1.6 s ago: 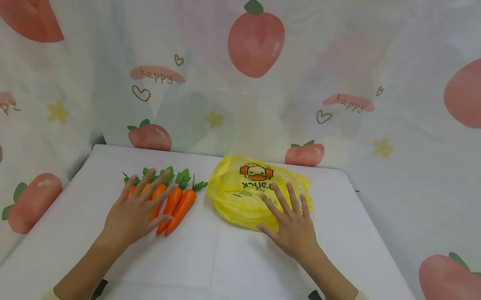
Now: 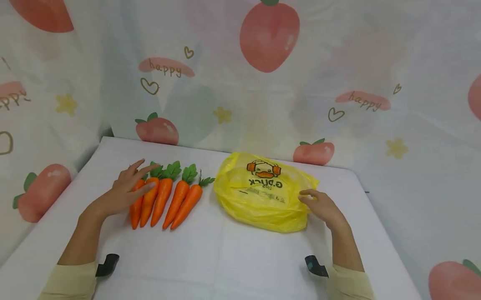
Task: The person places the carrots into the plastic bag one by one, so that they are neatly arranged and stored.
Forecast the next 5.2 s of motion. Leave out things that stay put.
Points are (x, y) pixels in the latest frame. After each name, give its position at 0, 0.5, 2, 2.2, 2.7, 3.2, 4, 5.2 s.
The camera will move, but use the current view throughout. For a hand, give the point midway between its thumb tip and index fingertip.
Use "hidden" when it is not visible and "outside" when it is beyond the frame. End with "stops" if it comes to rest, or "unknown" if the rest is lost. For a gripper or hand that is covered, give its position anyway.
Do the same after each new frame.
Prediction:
orange toy carrot with green leaves: (137, 203) (137, 203) (132, 204) (130, 200) (133, 195) (139, 193) (167, 179) (210, 176)
left hand: (166, 176) (154, 176) (150, 188) (148, 185) (151, 178) (155, 175) (182, 162) (224, 160)

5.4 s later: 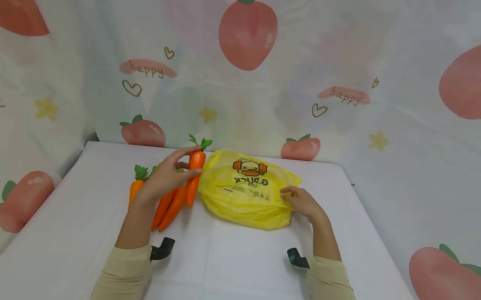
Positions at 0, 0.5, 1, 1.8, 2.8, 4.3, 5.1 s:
orange toy carrot with green leaves: (195, 176) (208, 175) (227, 179) (246, 187) (264, 189) (269, 190) (268, 190)
left hand: (211, 159) (225, 159) (242, 164) (263, 175) (277, 177) (282, 180) (280, 181)

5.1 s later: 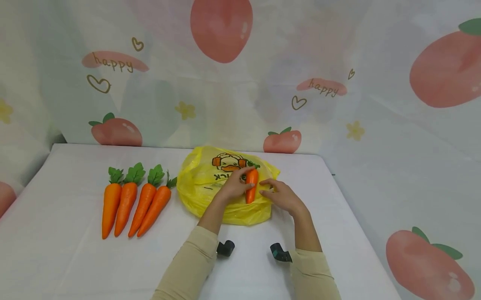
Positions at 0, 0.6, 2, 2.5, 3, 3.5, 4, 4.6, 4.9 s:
left hand: (263, 176) (262, 175) (242, 171) (235, 171) (233, 175) (231, 178) (217, 188) (197, 197) (183, 197)

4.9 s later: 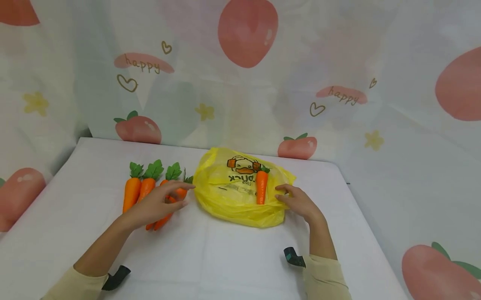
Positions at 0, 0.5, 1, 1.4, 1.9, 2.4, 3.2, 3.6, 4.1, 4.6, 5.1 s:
left hand: (200, 195) (178, 193) (161, 190) (149, 183) (145, 182) (144, 183) (143, 185) (142, 188) (148, 192) stops

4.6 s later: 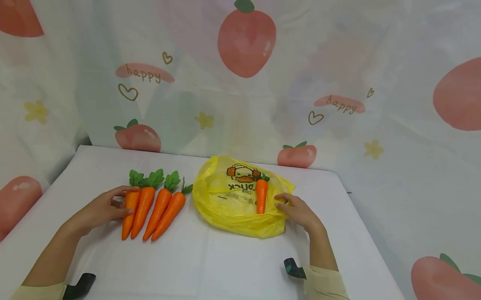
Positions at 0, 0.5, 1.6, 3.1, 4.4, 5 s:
orange toy carrot with green leaves: (130, 212) (130, 211) (134, 204) (177, 191) (205, 186) (216, 187)
left hand: (147, 201) (147, 200) (152, 193) (192, 182) (220, 178) (231, 179)

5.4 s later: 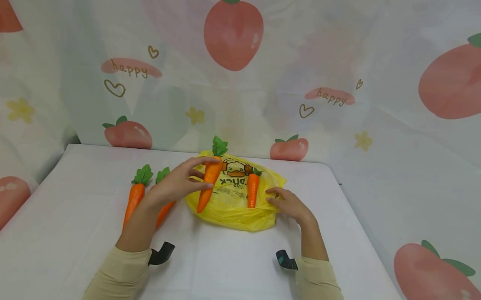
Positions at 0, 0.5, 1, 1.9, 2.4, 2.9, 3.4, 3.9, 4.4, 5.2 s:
orange toy carrot with green leaves: (210, 182) (219, 187) (225, 191) (230, 191) (233, 192) (236, 192) (239, 192) stops
left hand: (225, 174) (235, 179) (241, 183) (245, 182) (247, 183) (251, 183) stops

